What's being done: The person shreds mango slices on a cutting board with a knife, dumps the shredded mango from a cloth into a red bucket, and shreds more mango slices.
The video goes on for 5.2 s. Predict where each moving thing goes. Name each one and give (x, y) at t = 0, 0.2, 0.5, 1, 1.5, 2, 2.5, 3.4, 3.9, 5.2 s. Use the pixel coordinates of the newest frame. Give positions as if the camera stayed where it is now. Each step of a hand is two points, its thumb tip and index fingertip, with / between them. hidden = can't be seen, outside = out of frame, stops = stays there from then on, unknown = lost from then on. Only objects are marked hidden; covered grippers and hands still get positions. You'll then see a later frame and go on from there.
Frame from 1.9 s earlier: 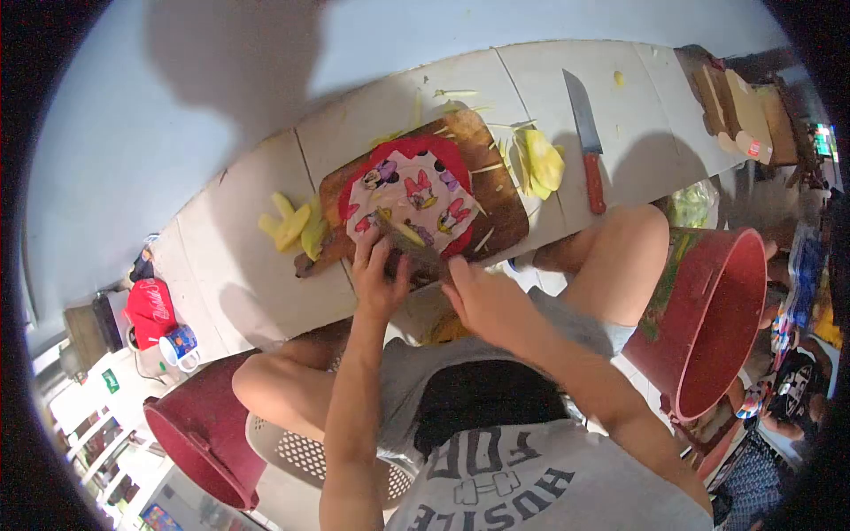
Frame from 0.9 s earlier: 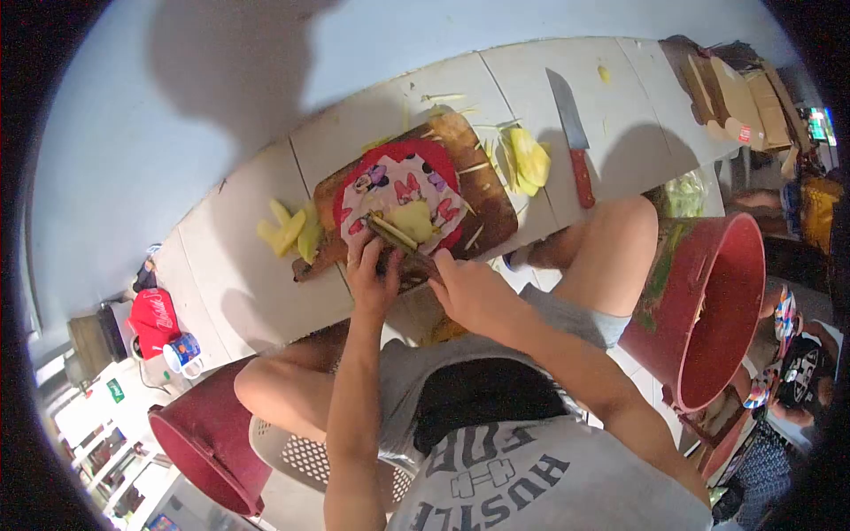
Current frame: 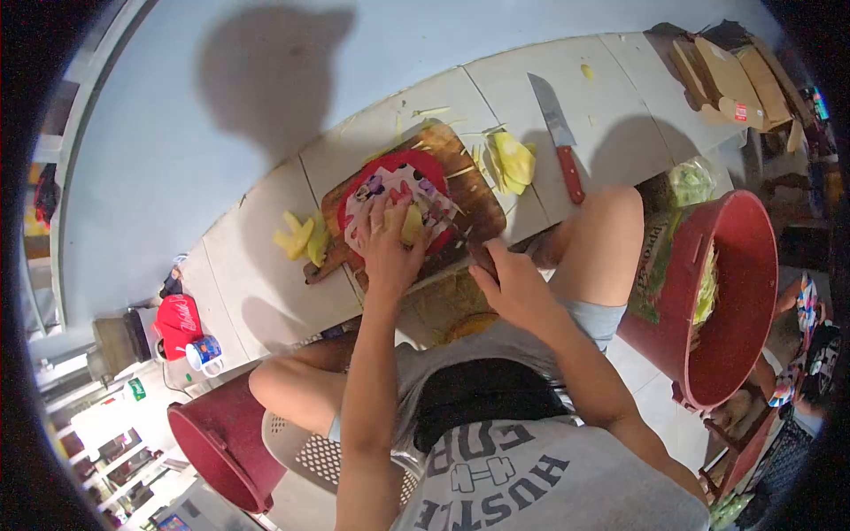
ridged crinkle-cut knife: (467, 239) (462, 228) (448, 242) (407, 223) (401, 233) (395, 238) (395, 244) (398, 249) (389, 254) (390, 263)
mango piece, thin strips: (410, 224) (407, 226) (398, 236) (396, 237) (399, 230) (399, 225) (397, 227) stops
left hand: (418, 227)/(407, 203) (427, 233)/(417, 207) (397, 243)/(387, 222) (402, 252)/(401, 238) (402, 253)/(403, 238) (398, 258)/(399, 241) (396, 263)/(395, 247) (392, 260)/(388, 245) (389, 270)/(391, 251) (390, 271)/(390, 255)
right hand: (474, 268)/(489, 256) (476, 268)/(491, 256) (455, 265)/(470, 251) (444, 248)/(448, 242) (435, 259)/(439, 250) (432, 265)/(439, 256) (433, 273)/(439, 262) (434, 272)/(446, 264) (428, 285)/(436, 278) (421, 298)/(436, 288)

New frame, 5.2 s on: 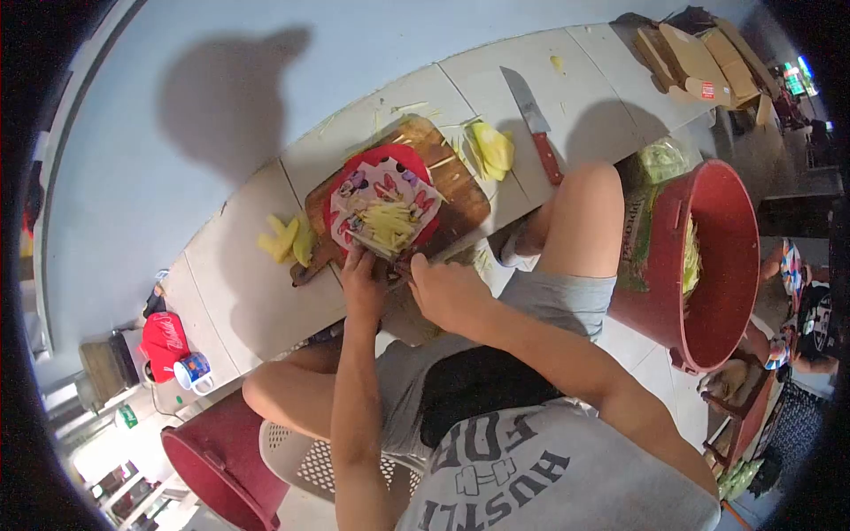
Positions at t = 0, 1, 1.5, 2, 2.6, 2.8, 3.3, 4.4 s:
ridged crinkle-cut knife: (381, 252) (409, 231) (438, 202) (388, 154) (420, 107) (577, 118) (778, 239) (568, 155)
red and pink cartoon-print cloth: (382, 199) (382, 199) (376, 202) (371, 206) (389, 188) (466, 153) (680, 225) (382, 213)
mango piece, thin strips: (384, 224) (387, 222) (388, 221) (386, 222) (415, 209) (517, 189) (715, 277) hidden
left hand: (380, 263)/(378, 247) (382, 267)/(388, 237) (360, 244)/(346, 218) (352, 237)/(344, 241) (366, 221)/(361, 223) (447, 191)/(437, 181) (712, 227)/(707, 225) (293, 257)/(288, 253)
right hand: (414, 284)/(429, 274) (446, 257)/(443, 242) (476, 252)/(479, 227) (419, 191)/(420, 179) (442, 167)/(451, 143) (569, 160)/(588, 133) (754, 248)/(759, 254) (585, 224)/(595, 193)

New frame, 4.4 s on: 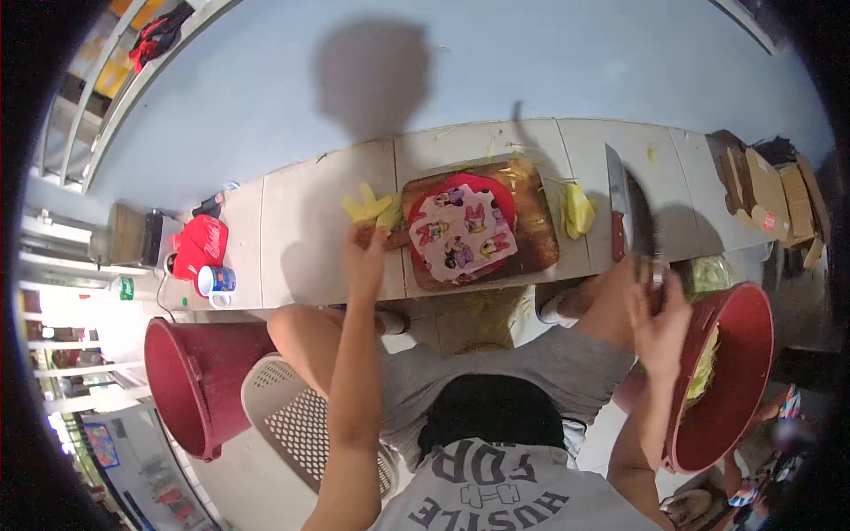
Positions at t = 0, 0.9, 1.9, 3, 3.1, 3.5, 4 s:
ridged crinkle-cut knife: (643, 232) (471, 257) (473, 245) (460, 243) (462, 242) (462, 245) (478, 242)
peeled yellow mango slab: (373, 208) (442, 236) (454, 240) (463, 231) (462, 232) (462, 234) (466, 227)
left hand: (382, 225)/(378, 220) (436, 240)/(439, 243) (454, 264)/(454, 244) (449, 262)/(448, 244) (448, 262)/(447, 243) (448, 261)/(449, 241) (459, 246)/(454, 232)
right hand: (638, 290)/(652, 269) (479, 283)/(491, 264) (490, 288)/(503, 281) (483, 278)/(489, 267) (484, 281)/(489, 271) (490, 292)/(498, 286) (491, 276)/(506, 270)

